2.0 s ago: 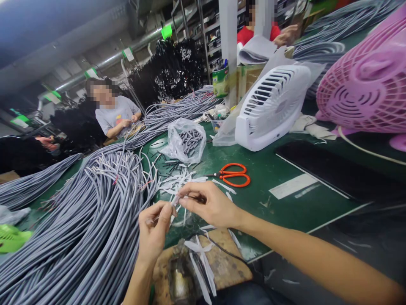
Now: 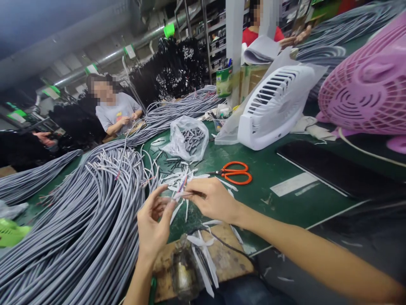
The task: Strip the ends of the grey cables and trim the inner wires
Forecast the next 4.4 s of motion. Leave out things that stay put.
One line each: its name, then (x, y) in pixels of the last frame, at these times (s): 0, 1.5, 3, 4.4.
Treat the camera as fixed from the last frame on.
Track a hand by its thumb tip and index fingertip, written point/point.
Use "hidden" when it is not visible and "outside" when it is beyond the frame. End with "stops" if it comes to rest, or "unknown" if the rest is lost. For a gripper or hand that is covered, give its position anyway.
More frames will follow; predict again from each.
orange-handled scissors: (233, 173) (233, 173) (180, 180) (181, 204)
grey cable: (174, 198) (161, 192) (157, 193) (159, 205)
left hand: (174, 201)/(172, 195) (167, 196)/(163, 190) (162, 191)/(164, 194) (158, 210)/(163, 216)
right hand: (185, 193)/(187, 203) (206, 202)/(207, 200) (164, 194)/(178, 183) (172, 205)/(181, 201)

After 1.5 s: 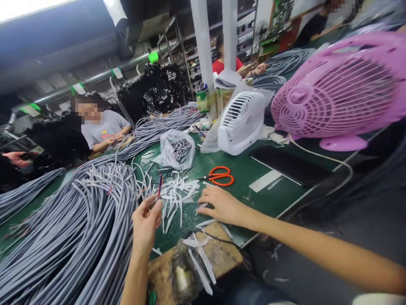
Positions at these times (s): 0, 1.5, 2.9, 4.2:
orange-handled scissors: (218, 176) (174, 184) (176, 207) (214, 184)
grey cable: (157, 199) (154, 200) (156, 211) outside
left hand: (163, 201)/(158, 197) (158, 197)/(160, 201) (155, 216)/(160, 221) outside
right hand: (198, 206)/(199, 204) (160, 199)/(172, 189) (168, 210)/(175, 206) (210, 181)/(206, 178)

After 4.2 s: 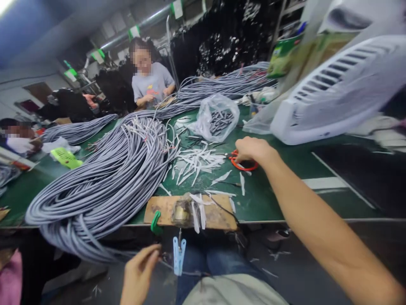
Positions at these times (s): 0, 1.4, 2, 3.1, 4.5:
grey cable: (151, 257) (102, 169) (196, 148) (191, 153) (193, 154)
left hand: (151, 245)/(155, 240) (116, 170)/(111, 159) (197, 152)/(202, 149) (193, 154)/(197, 149) (195, 154)/(196, 155)
right hand: (238, 157)/(236, 153) (199, 161)/(199, 165) (211, 129)/(210, 141) (202, 150)/(201, 159) (204, 148)/(205, 158)

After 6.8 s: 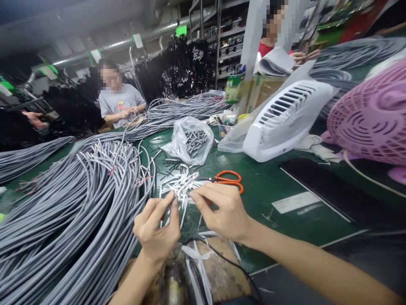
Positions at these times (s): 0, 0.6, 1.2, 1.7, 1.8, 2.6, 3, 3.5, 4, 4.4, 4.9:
grey cable: (174, 198) (177, 199) (183, 199) (179, 199) (180, 199) (174, 193) (181, 195) (174, 192) (181, 196) (170, 190) (179, 194)
left hand: (172, 201)/(176, 193) (175, 200)/(179, 193) (180, 203)/(187, 196) (177, 201)/(180, 195) (178, 201)/(181, 195) (177, 191)/(179, 194) (183, 199)/(184, 198) (179, 189)/(179, 195) (184, 200)/(184, 198) (177, 186)/(179, 193) (185, 194)/(178, 209)
right hand: (192, 193)/(192, 202) (191, 194)/(191, 203) (193, 191)/(193, 200) (195, 192)/(197, 201) (195, 192)/(196, 201) (190, 198)/(191, 209) (189, 189)/(196, 205) (188, 204)/(188, 215) (189, 190)/(198, 209) (186, 208)/(187, 216) (189, 191)/(189, 199)

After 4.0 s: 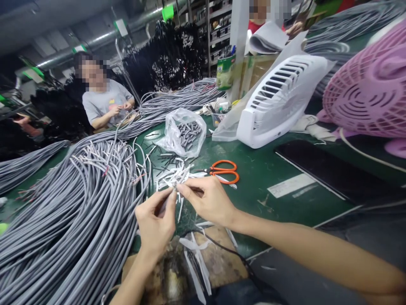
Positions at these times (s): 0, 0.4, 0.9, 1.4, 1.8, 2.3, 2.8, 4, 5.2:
grey cable: (173, 191) (162, 186) (170, 191) (160, 188) (168, 191) (153, 182) (171, 187) (170, 195) (162, 195)
left hand: (176, 196)/(177, 193) (168, 182)/(172, 189) (175, 190)/(171, 205) (164, 183)/(159, 197) (170, 188)/(164, 203) (161, 177)/(159, 191) (174, 189)/(172, 198) (172, 198)/(172, 191) (166, 194)/(163, 190)
right hand: (179, 185)/(190, 203) (176, 204)/(179, 212) (179, 187)/(182, 194) (175, 196)/(181, 208) (175, 189)/(182, 202) (169, 245)/(175, 243) (176, 182)/(179, 188) (180, 187)/(186, 202) (177, 186)/(183, 201)

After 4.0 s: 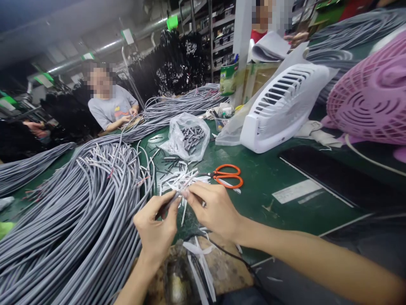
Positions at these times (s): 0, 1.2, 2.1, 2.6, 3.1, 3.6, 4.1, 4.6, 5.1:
grey cable: (175, 197) (167, 197) (178, 199) (172, 190) (177, 193) (164, 188) (173, 196) (176, 198) (175, 203)
left hand: (177, 201)/(177, 193) (171, 197)/(168, 192) (176, 202)/(181, 200) (174, 191)/(178, 193) (181, 193)/(180, 205) (166, 185)/(164, 200) (176, 197)/(178, 200) (177, 198)/(180, 206) (173, 208)/(186, 204)
right hand: (185, 190)/(191, 204) (182, 189)/(188, 204) (186, 180)/(199, 197) (189, 180)/(199, 178) (176, 196)/(185, 178) (182, 209)/(183, 200) (183, 193)/(182, 201) (189, 186)/(197, 201) (194, 174)/(203, 191)

